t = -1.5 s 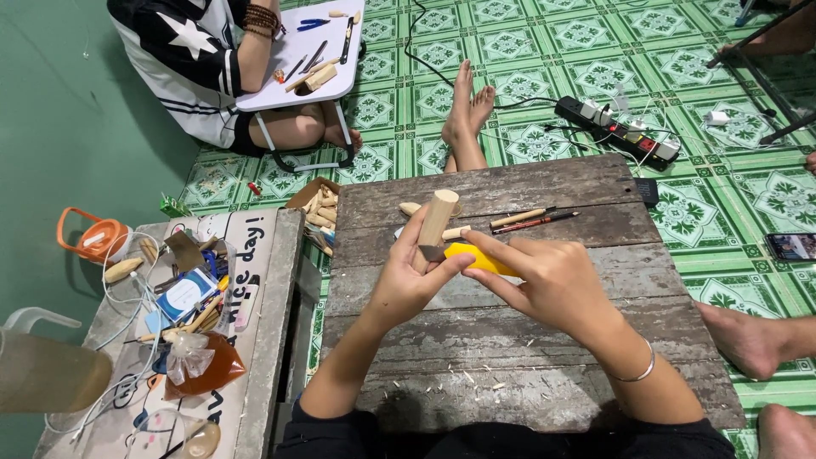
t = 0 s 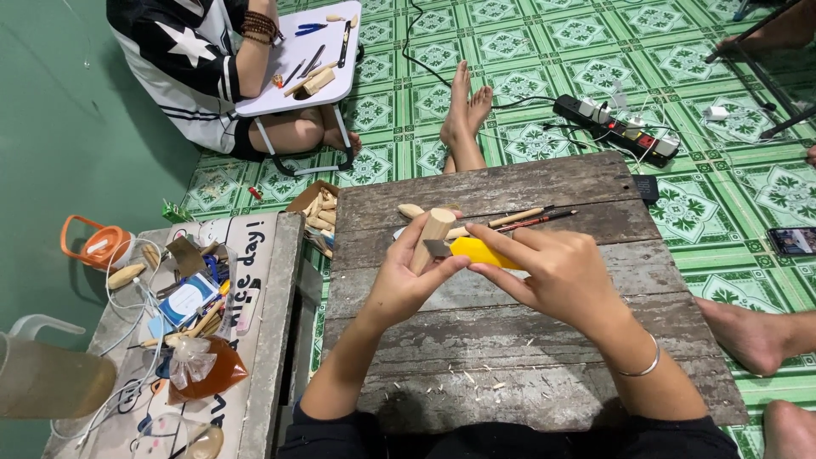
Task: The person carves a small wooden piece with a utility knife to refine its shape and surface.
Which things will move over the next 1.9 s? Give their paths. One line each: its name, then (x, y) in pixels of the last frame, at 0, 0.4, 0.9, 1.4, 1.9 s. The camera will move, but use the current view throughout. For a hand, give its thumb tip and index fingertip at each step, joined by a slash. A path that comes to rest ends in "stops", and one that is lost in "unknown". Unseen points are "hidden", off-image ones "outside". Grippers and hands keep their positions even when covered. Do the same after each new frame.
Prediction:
left hand: (465, 263)/(452, 212) (461, 258)/(448, 214) (456, 247)/(443, 216) (459, 256)/(442, 219) (458, 256)/(441, 243)

